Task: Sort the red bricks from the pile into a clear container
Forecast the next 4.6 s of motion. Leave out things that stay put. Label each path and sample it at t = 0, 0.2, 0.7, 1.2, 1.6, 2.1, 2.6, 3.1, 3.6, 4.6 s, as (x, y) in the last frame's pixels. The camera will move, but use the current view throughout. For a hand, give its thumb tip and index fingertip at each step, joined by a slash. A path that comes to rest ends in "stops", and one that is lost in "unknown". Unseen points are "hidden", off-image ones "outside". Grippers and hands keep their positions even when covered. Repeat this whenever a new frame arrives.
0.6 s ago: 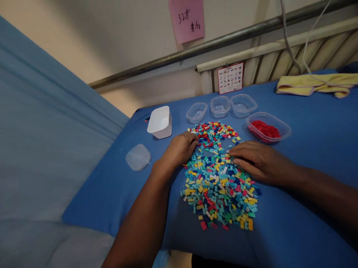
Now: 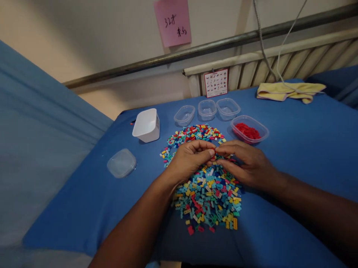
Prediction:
left hand: (218, 152)/(215, 148) (222, 150)/(220, 146) (221, 154)/(218, 152) (224, 155)/(224, 151) (189, 141)/(192, 137) (187, 149)/(189, 150) (188, 150)/(192, 151) (194, 147)/(197, 148) (189, 148)/(189, 153) (222, 155)/(217, 150)
right hand: (220, 161)/(214, 154) (220, 158)/(216, 154) (223, 155)/(218, 153) (225, 153)/(222, 155) (251, 133)/(247, 133) (242, 145)/(234, 143) (225, 165)/(220, 166) (225, 164)/(219, 166) (225, 164)/(218, 166) (223, 157)/(220, 155)

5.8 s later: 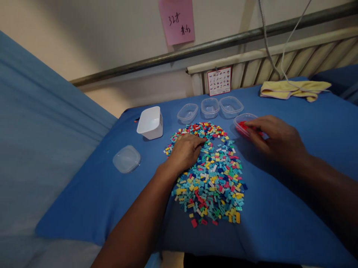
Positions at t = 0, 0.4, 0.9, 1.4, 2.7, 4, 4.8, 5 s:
small red brick: hidden hidden (201, 143) (222, 150) (222, 148) (224, 151) hidden hidden
left hand: (200, 147)/(207, 142) (200, 147)/(208, 144) (202, 145)/(201, 141) (225, 151)/(221, 146) (223, 149)/(220, 143) (229, 152)/(224, 149) (191, 130)/(190, 126) (194, 138)/(197, 134)
right hand: (248, 132)/(242, 128) (223, 160)/(216, 153) (225, 157)/(218, 153) (226, 152)/(223, 151) (227, 150)/(223, 148) (226, 154)/(224, 153) (249, 131)/(245, 130) (257, 123)/(253, 119)

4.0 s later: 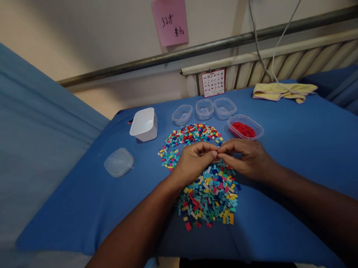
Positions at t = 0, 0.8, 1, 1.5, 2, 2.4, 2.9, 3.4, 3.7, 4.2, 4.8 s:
left hand: (222, 153)/(219, 151) (185, 132)/(185, 128) (188, 140)/(191, 135) (185, 141)/(192, 136) (183, 143)/(190, 140) (187, 148)/(190, 147) (186, 150)/(189, 151) (195, 147)/(199, 147) (193, 147)/(197, 148) (195, 150)/(196, 156) (220, 156)/(214, 149)
right hand: (220, 156)/(218, 155) (242, 132)/(238, 132) (250, 125)/(246, 120) (215, 156)/(205, 145) (213, 163)/(206, 160) (219, 163)/(217, 166) (219, 161)/(223, 169) (218, 159)/(223, 168) (218, 159)/(223, 168) (218, 159)/(222, 168) (219, 159)/(215, 157)

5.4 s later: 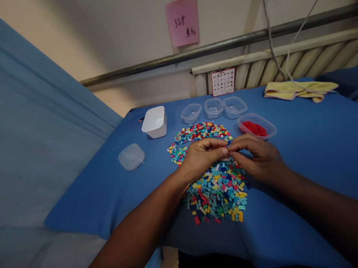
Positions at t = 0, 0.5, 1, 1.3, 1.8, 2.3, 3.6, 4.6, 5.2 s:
left hand: (233, 152)/(227, 145) (229, 147)/(226, 145) (232, 150)/(227, 146) (232, 149)/(225, 145) (188, 128)/(189, 125) (180, 125)/(183, 122) (168, 122)/(179, 123) stops
right hand: (232, 153)/(228, 152) (232, 152)/(228, 150) (230, 153)/(227, 151) (230, 154)/(227, 152) (260, 126)/(254, 122) (218, 148)/(219, 131) (177, 158)/(184, 139) (220, 153)/(219, 154) (215, 145)/(213, 146)

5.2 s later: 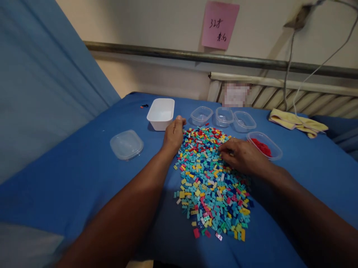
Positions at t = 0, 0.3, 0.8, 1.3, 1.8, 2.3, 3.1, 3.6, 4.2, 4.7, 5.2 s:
left hand: (180, 115)/(187, 121) (180, 116)/(187, 121) (182, 117)/(189, 122) (184, 118)/(189, 125) (185, 118)/(190, 126) (185, 119)/(189, 126) (188, 121)/(188, 125) (191, 150)/(194, 154) (196, 142)/(198, 142) (196, 144)/(198, 145) (196, 146)/(198, 148)
right hand: (223, 153)/(219, 153) (208, 150)/(201, 151) (206, 150)/(199, 150) (211, 155)/(201, 149) (212, 153)/(206, 154) (211, 152)/(209, 155) (271, 147)/(267, 143) (268, 148)/(263, 146) (254, 158)/(247, 155) (245, 163)/(239, 164) (243, 164)/(238, 166)

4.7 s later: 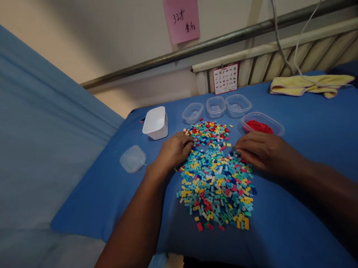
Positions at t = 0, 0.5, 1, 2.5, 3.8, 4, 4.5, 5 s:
small red brick: hidden hidden hidden (215, 142) (224, 150) (230, 152) (230, 149) (230, 149)
left hand: (191, 144)/(195, 144) (191, 146)/(196, 147) (187, 152)/(193, 153) (221, 146)/(215, 142) (228, 154)/(225, 149) (236, 159)/(232, 153) (235, 152)/(231, 145) (234, 152)/(229, 148)
right hand: (239, 152)/(235, 154) (237, 154)/(234, 156) (237, 155)/(234, 156) (227, 179)/(224, 179) (235, 160)/(232, 158) (233, 154)/(231, 152) stops

